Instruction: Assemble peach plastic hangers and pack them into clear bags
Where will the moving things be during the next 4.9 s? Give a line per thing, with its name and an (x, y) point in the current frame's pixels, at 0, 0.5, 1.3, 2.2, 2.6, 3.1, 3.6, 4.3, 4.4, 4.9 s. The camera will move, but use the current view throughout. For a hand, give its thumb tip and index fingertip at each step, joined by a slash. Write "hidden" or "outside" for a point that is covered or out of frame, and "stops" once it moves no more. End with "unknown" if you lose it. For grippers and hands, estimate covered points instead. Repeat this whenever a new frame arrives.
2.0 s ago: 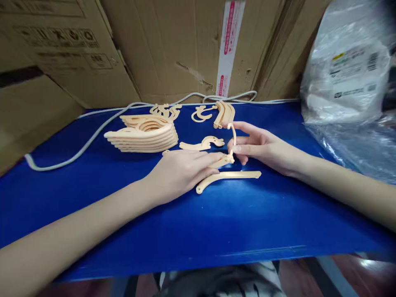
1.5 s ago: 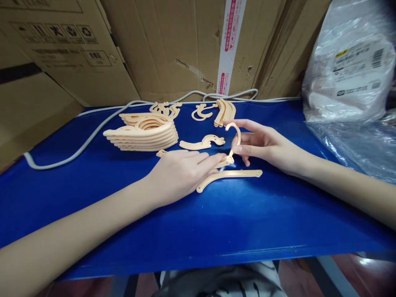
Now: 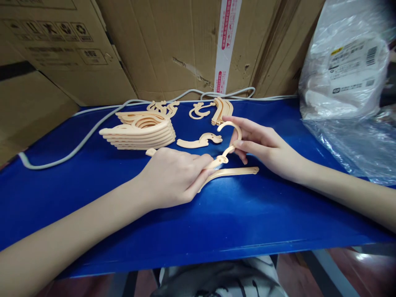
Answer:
peach plastic hanger hook: (239, 132) (236, 136) (208, 128) (204, 129) (208, 135) (208, 133) (210, 131) (214, 132) (217, 136) (229, 147)
peach plastic hanger arm: (210, 165) (209, 166) (179, 176) (172, 179) (173, 182) (173, 182) (176, 181) (192, 172) (200, 166) (152, 160)
peach plastic hanger arm: (226, 172) (226, 172) (216, 170) (222, 160) (224, 161) (223, 166) (225, 168) (228, 165) (230, 165) (238, 154)
left hand: (212, 169)/(201, 172) (211, 169)/(200, 172) (206, 156)/(205, 162) (206, 149)/(210, 152) (206, 153)/(211, 155) (207, 156)/(208, 158) (209, 157)/(206, 159) (210, 157)/(207, 172) (211, 159)/(202, 177) (216, 174)/(201, 180)
right hand: (234, 144)/(218, 124) (231, 147)/(215, 122) (221, 168)/(217, 169) (224, 164)/(216, 156) (224, 164)/(219, 156) (223, 172)/(217, 163) (223, 174)/(217, 167) (223, 173)/(218, 167) (222, 173)/(222, 165) (224, 177)/(227, 146)

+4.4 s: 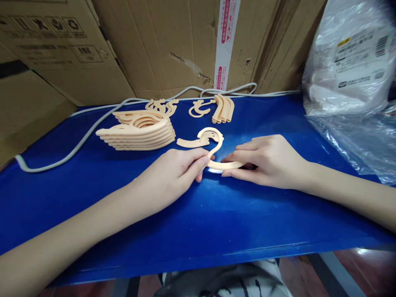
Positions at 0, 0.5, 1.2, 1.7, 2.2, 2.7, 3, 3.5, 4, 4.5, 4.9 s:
peach plastic hanger hook: (218, 135) (231, 146) (222, 163) (221, 133) (227, 144) (227, 152) (228, 153) (229, 152) (235, 146) (238, 145) (241, 138)
peach plastic hanger arm: (201, 167) (150, 162) (149, 159) (211, 174) (230, 178) (231, 173) (232, 171) (225, 174) (225, 173) (227, 171) (231, 160)
peach plastic hanger arm: (233, 165) (241, 153) (237, 149) (232, 131) (228, 133) (226, 145) (223, 148) (229, 147) (239, 139) (243, 137) (246, 130)
left hand: (212, 160)/(203, 178) (219, 175)/(202, 182) (219, 179)/(212, 180) (221, 178)/(216, 172) (221, 182)/(219, 176) (216, 178)/(218, 175) (215, 178)/(217, 175) (216, 179)/(209, 178) (208, 150)/(213, 145) (204, 152)/(211, 138) (205, 153)/(208, 146)
right hand: (224, 174)/(224, 166) (227, 178)/(229, 145) (227, 177)/(216, 140) (230, 154)/(228, 154) (244, 148)/(238, 150) (241, 146)/(226, 145) (238, 145)/(226, 147) (228, 179)/(235, 176) (232, 178)/(235, 174) (233, 177)/(234, 170) (237, 165)/(235, 162)

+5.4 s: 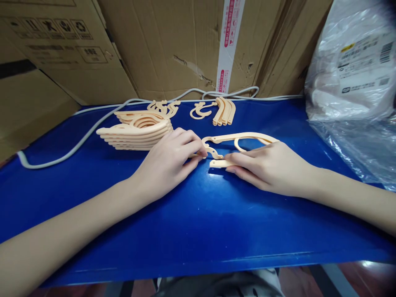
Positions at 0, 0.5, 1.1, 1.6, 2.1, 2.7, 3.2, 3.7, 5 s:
peach plastic hanger hook: (236, 143) (234, 144) (235, 142) (233, 143) (233, 142) (232, 144) (231, 146) (232, 151) (230, 142)
peach plastic hanger arm: (225, 163) (225, 166) (225, 166) (222, 167) (223, 166) (222, 170) (221, 170) (222, 174) (216, 169)
peach plastic hanger arm: (241, 135) (239, 136) (239, 133) (237, 134) (238, 133) (237, 134) (236, 138) (236, 143) (236, 133)
peach plastic hanger end clip: (208, 150) (207, 155) (200, 153) (204, 160) (201, 159) (201, 168) (205, 169) (204, 174) (202, 171)
left hand: (201, 155)/(203, 159) (199, 158)/(200, 161) (196, 158)/(204, 158) (201, 164)/(207, 167) (202, 158)/(196, 170) (210, 174)/(191, 176) (209, 172)/(195, 169) (207, 180)/(194, 177) (203, 174)/(191, 178)
right hand: (230, 168)/(228, 164) (229, 171)/(223, 164) (229, 172)/(225, 166) (227, 173)/(222, 167) (227, 172)/(220, 166) (226, 176)/(218, 169) (226, 178)/(215, 169) (225, 183)/(215, 173) (223, 176)/(212, 168)

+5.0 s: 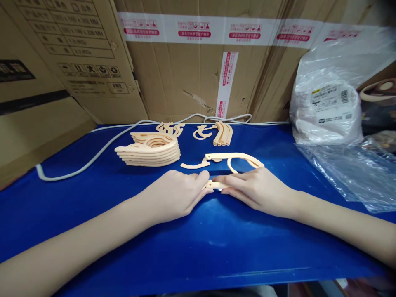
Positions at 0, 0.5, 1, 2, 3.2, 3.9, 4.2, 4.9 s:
peach plastic hanger arm: (218, 185) (219, 185) (219, 184) (221, 185) (223, 187) (222, 188) (222, 190) (228, 187)

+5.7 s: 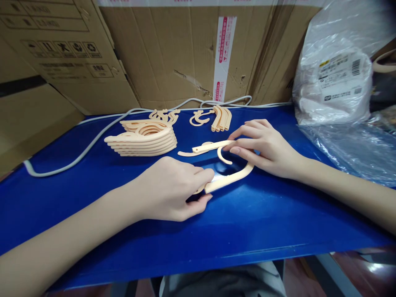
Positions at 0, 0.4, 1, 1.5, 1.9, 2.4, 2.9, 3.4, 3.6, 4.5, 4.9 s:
peach plastic hanger hook: (220, 153) (217, 149) (218, 145) (220, 143) (220, 143) (220, 141) (217, 150) (226, 162) (229, 167) (219, 178) (207, 171)
peach plastic hanger arm: (231, 178) (233, 189) (225, 188) (226, 191) (224, 188) (229, 180) (231, 180) (229, 184) (228, 187) (206, 192) (205, 160)
peach plastic hanger arm: (222, 144) (222, 141) (224, 138) (226, 137) (226, 137) (227, 136) (221, 142) (218, 159) (226, 164) (232, 188) (207, 180)
peach plastic hanger end clip: (199, 191) (204, 196) (213, 172) (212, 166) (214, 161) (227, 170) hidden hidden hidden (215, 170) (209, 165)
peach plastic hanger end clip: (199, 153) (199, 153) (199, 153) (199, 153) (199, 153) (199, 153) (199, 153) (199, 153) (199, 153) (210, 148) (243, 129)
left hand: (206, 190)/(196, 193) (194, 195)/(203, 200) (199, 179)/(210, 189) (192, 188)/(213, 198) (216, 197)/(215, 190) (208, 187)/(224, 190) (209, 185)/(223, 188) (209, 184)/(225, 185) (208, 182)/(223, 186) (218, 183)/(207, 172) (200, 164)/(201, 166)
right hand: (232, 150)/(226, 153) (232, 151)/(222, 151) (233, 149)/(224, 150) (233, 149)/(226, 149) (232, 149)/(226, 149) (231, 150)/(225, 149) (232, 154)/(221, 153) (231, 166)/(225, 168) (229, 160)/(221, 154) (226, 149)/(227, 150) (255, 109)/(257, 114)

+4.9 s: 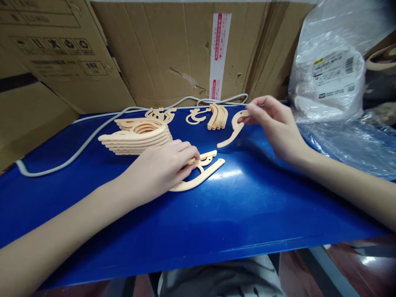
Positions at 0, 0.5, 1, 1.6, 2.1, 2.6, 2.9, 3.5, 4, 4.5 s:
peach plastic hanger arm: (199, 158) (199, 154) (199, 148) (204, 146) (202, 141) (203, 142) (204, 143) (205, 147) (208, 149) (209, 149)
peach plastic hanger arm: (201, 178) (198, 174) (200, 180) (207, 174) (207, 162) (210, 163) (210, 163) (210, 167) (212, 169) (212, 170)
peach plastic hanger end clip: (203, 163) (201, 158) (199, 154) hidden hidden hidden hidden hidden hidden hidden
peach plastic hanger end clip: (236, 127) (233, 136) (231, 145) (229, 145) (229, 149) (229, 154) (228, 156) (231, 163) (234, 166) (235, 168)
left hand: (194, 162)/(195, 164) (188, 160)/(185, 164) (195, 158)/(190, 160) (213, 178)/(203, 181) (209, 166)/(203, 170) (208, 170)/(213, 164) (207, 170)/(213, 164) (207, 172)/(208, 174) (208, 176)/(208, 179) (209, 177)/(207, 181)
right hand: (247, 107)/(250, 112) (223, 148)/(221, 152) (224, 153)/(216, 151) (224, 147)/(222, 145) (226, 150)/(238, 163) (220, 161)/(230, 165) (222, 161)/(229, 164) (224, 166)/(222, 162) (223, 169)/(224, 165) (224, 169)/(231, 169)

